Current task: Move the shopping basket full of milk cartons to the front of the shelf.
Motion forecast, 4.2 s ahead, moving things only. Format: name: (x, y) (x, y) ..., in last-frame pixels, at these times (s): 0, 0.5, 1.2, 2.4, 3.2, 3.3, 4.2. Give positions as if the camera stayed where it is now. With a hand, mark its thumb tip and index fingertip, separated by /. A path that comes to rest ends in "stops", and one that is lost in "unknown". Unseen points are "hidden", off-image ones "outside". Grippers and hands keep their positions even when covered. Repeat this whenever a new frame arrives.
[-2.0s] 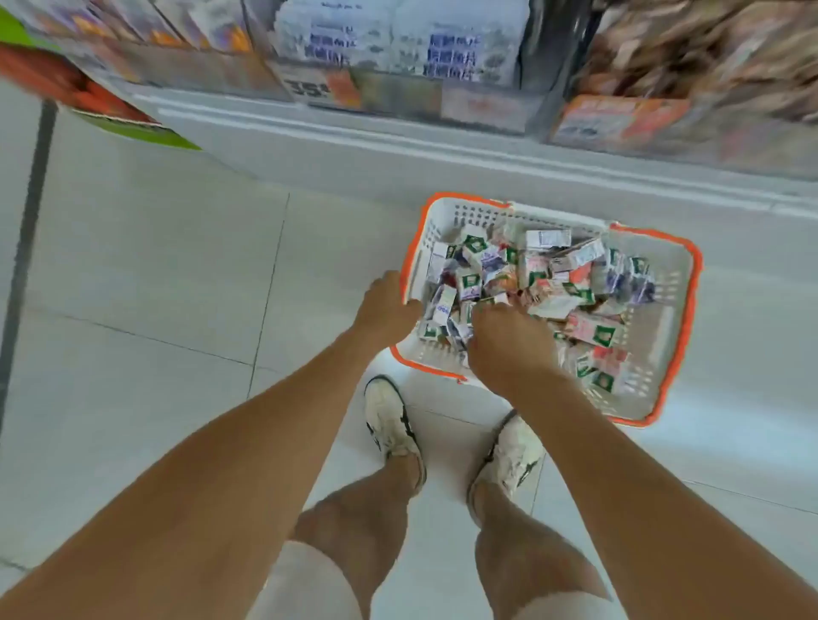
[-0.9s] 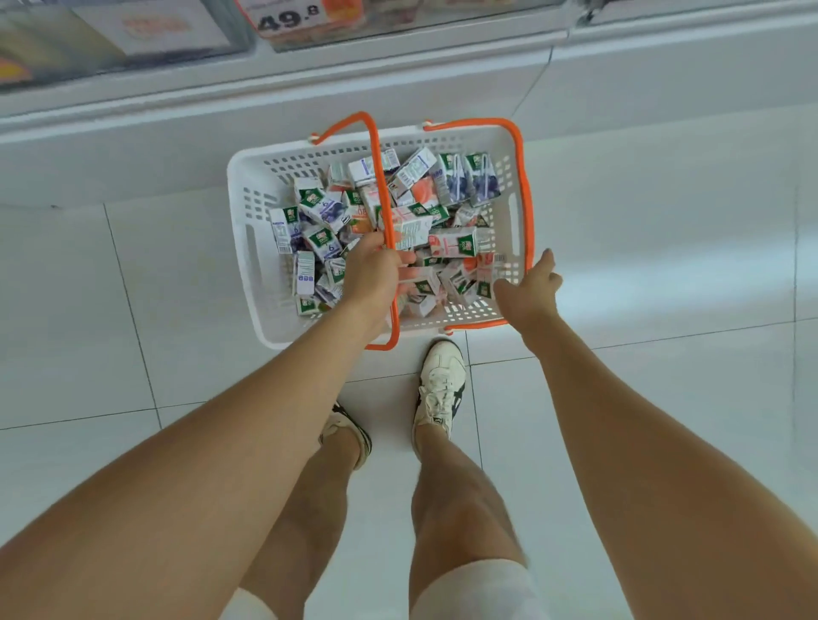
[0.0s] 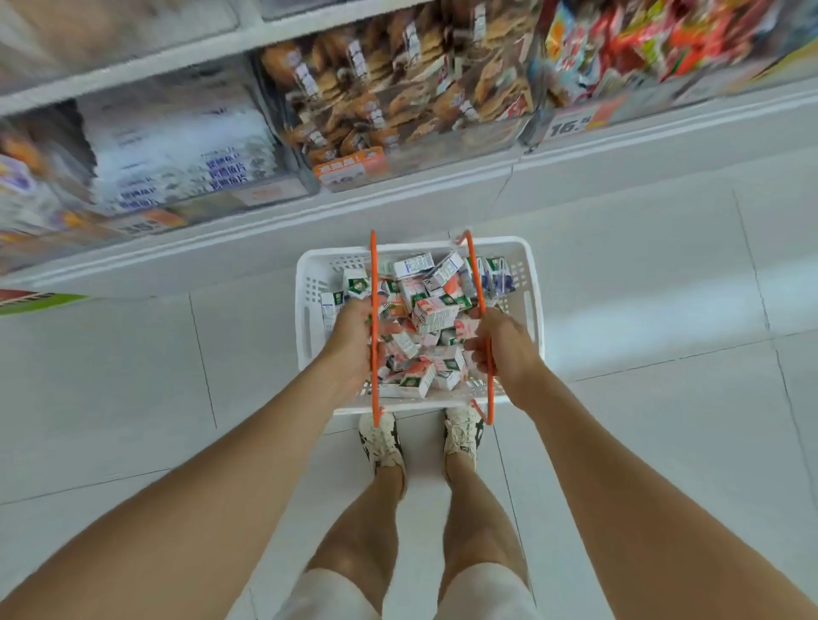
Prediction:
white shopping basket with orange handles: (419, 323) (570, 464) outside outside outside outside outside
left hand: (370, 310)/(387, 308) (725, 451)/(720, 481) unknown
right hand: (480, 323)/(468, 326) outside unknown

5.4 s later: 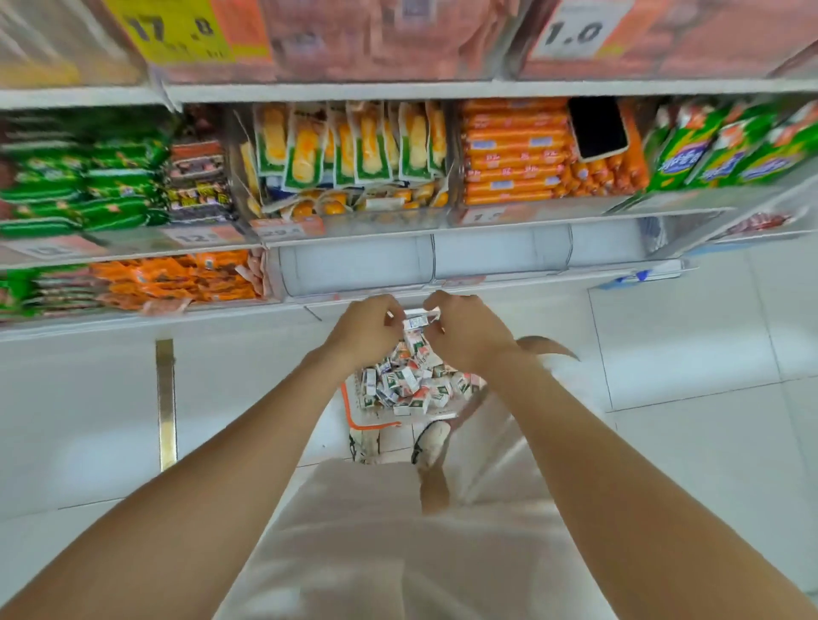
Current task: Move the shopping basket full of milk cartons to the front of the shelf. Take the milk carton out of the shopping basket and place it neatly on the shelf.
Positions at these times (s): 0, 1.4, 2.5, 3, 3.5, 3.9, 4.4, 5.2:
small peach milk carton: (425, 366) (425, 366) (425, 366) (425, 366) (450, 340) (444, 326) (455, 322) (386, 300)
small blueberry milk carton: (441, 325) (441, 325) (441, 325) (441, 325) (448, 324) (476, 319) (485, 323) (437, 302)
left hand: (394, 320)/(403, 322) (442, 353)/(441, 342) (429, 367)/(432, 347) (446, 359)/(443, 352) (455, 352)/(448, 340) (447, 325)/(443, 325) (476, 341)/(463, 334) (403, 302)/(387, 294)
right hand: (437, 324)/(432, 312) (482, 342)/(478, 342) (467, 326)/(470, 331) (467, 322)/(461, 317) (461, 322)/(452, 312) (473, 311)/(478, 307) (480, 320)/(473, 315) (432, 310)/(441, 294)

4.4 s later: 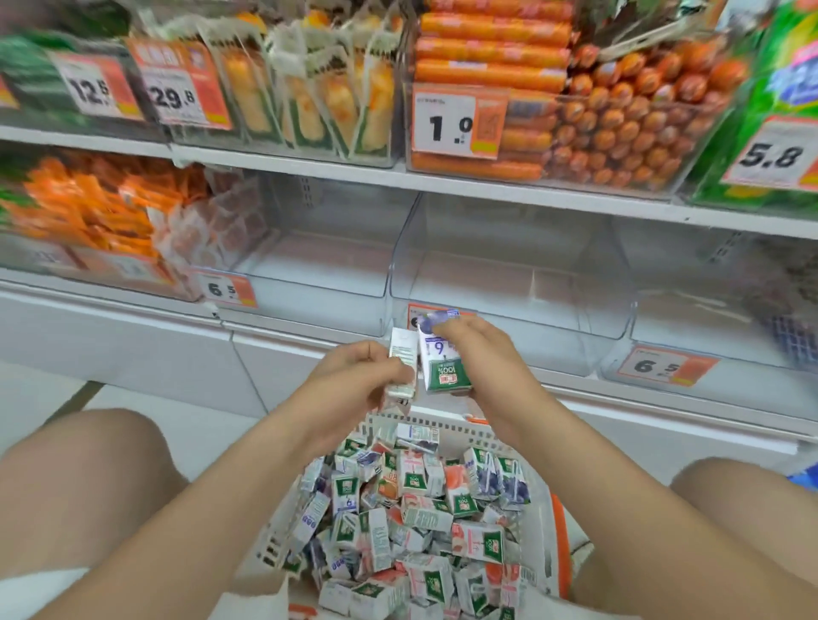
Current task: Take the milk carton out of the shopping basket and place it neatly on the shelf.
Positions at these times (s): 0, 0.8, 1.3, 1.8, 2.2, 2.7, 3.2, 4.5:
small peach milk carton: (401, 368) (268, 251) (234, 249) (224, 277) stops
small blueberry milk carton: (442, 352) (356, 278) (303, 269) (351, 284) (481, 295) (686, 282) (642, 328) (663, 361)
clear plastic shelf bin: (709, 320) (709, 320) (709, 320) (709, 320) (709, 320) (709, 320) (709, 320) (750, 340)
left hand: (415, 380)/(399, 372) (310, 273)/(282, 237) (245, 263)/(242, 247) (312, 266)/(333, 262) (471, 306)/(471, 283) (566, 343)/(578, 319) (527, 369)/(563, 327) (521, 352)/(552, 346)
right hand: (425, 324)/(418, 322) (348, 292)/(367, 263) (300, 284)/(309, 252) (345, 292)/(359, 261) (481, 294)/(483, 269) (688, 301)/(702, 267) (647, 329)/(640, 337) (719, 385)/(703, 361)

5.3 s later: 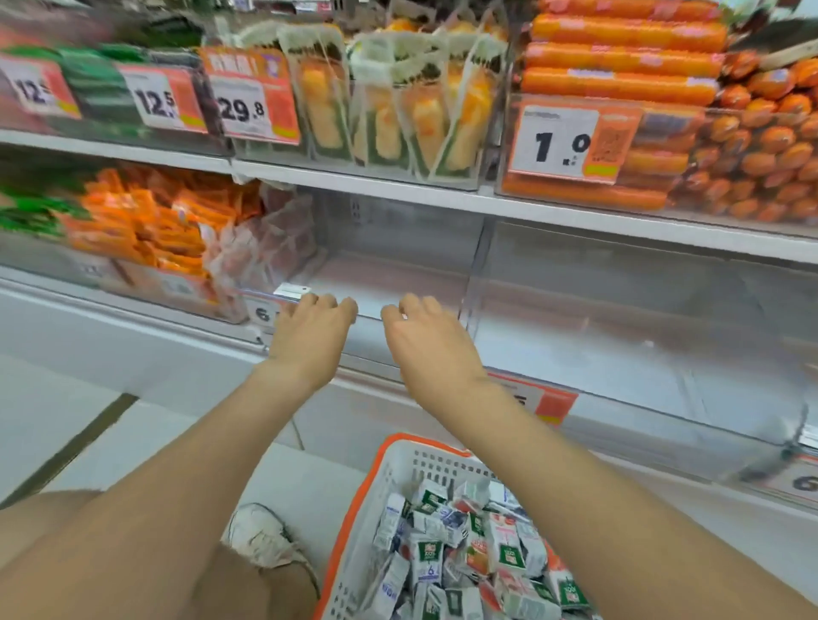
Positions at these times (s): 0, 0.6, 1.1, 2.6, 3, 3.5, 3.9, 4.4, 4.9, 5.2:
small peach milk carton: hidden hidden hidden hidden outside outside (469, 567) (437, 447) (296, 295) (288, 311)
small peach milk carton: hidden hidden hidden hidden hidden hidden (522, 592) (493, 467) (373, 308) (343, 309)
clear plastic shelf bin: (371, 288) (367, 294) (367, 294) (360, 308) stops
left hand: (313, 338)/(348, 310) (293, 350)/(336, 329) (301, 344)/(299, 335) (397, 494)/(396, 483) outside/(465, 579) (428, 614)/(471, 585) (487, 556)/(473, 521) (458, 426)/(452, 407) (302, 293)/(309, 263) (285, 301)/(300, 289)
right hand: (418, 346)/(394, 316) (411, 353)/(382, 334) (382, 352)/(376, 342) (422, 461)/(420, 476) (551, 601)/outside outside (534, 569)/(524, 557) (499, 433)/(489, 423) (390, 306)/(382, 268) (346, 302)/(342, 289)

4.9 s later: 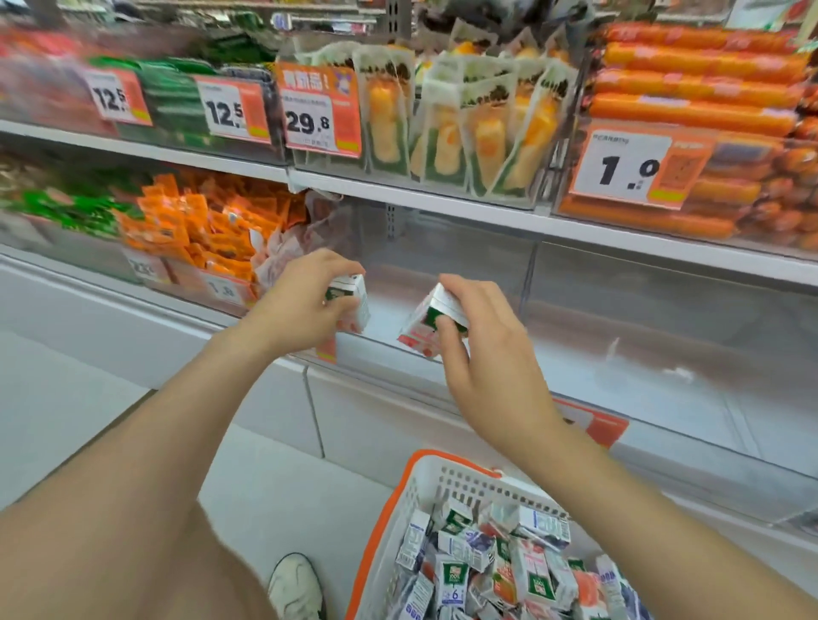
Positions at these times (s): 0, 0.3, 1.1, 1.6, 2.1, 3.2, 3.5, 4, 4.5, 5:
small peach milk carton: (348, 303) (333, 318) (324, 323) stops
small peach milk carton: (432, 321) (388, 320) (350, 349) stops
small peach milk carton: (560, 578) (560, 578) (560, 578) (560, 578) (560, 578) (560, 578) (556, 599) (564, 516) (608, 413) (617, 397)
small blueberry milk carton: (464, 550) (464, 550) (464, 550) (464, 550) (464, 550) (472, 550) (474, 550) (497, 535) (538, 436) (540, 395)
left hand: (352, 302)/(359, 273) (330, 308)/(343, 298) (276, 331)/(290, 294) (313, 338)/(270, 305) (287, 352)/(276, 334) (456, 574)/(492, 540) (445, 548)/(482, 512) (517, 525)/(501, 500) (531, 419)/(544, 415) (576, 442)/(533, 383)
right hand: (449, 320)/(442, 282) (392, 313)/(387, 300) (342, 307)/(361, 328) (291, 307)/(323, 307) (327, 295)/(326, 299) outside/(546, 607) outside/(561, 587) (613, 502)/(593, 474) (601, 451)/(615, 401) (626, 382)/(595, 387)

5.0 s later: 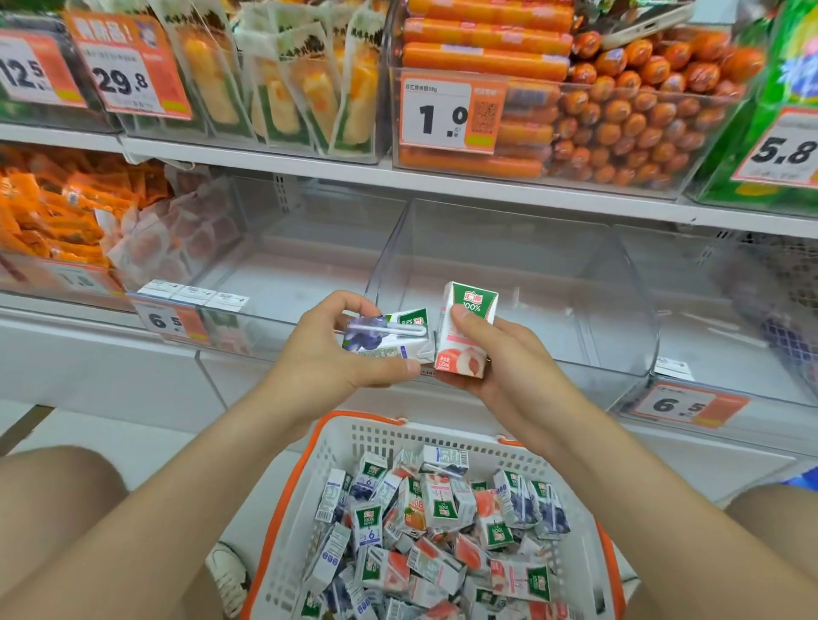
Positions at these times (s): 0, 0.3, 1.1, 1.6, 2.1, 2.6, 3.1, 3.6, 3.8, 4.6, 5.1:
small peach milk carton: (465, 330) (448, 326) (282, 290) (268, 327) stops
small blueberry milk carton: (387, 336) (383, 340) (265, 364) (309, 384) (348, 373) (560, 356) (729, 364) (714, 372) stops
clear plastic shelf bin: (729, 345) (729, 345) (729, 345) (729, 345) (729, 345) (729, 345) (729, 345) (742, 342) (746, 337) (734, 338) (734, 338)
left hand: (415, 371)/(381, 326) (386, 323)/(392, 344) (253, 375)/(255, 363) (304, 380)/(299, 354) (344, 362)/(344, 336) (531, 352)/(538, 345) (563, 385)/(582, 356) (521, 385)/(569, 368) (524, 385)/(573, 362) (363, 342)/(340, 310) (341, 336)/(353, 334)
right hand: (457, 313)/(438, 323) (437, 313)/(429, 311) (277, 293)/(284, 276) (289, 303)/(301, 302) (360, 313)/(345, 306) (572, 321)/(565, 334) (728, 369)/(717, 349) (809, 397)/(772, 374) outside/(788, 369) (473, 354)/(457, 333) (459, 348)/(432, 323)

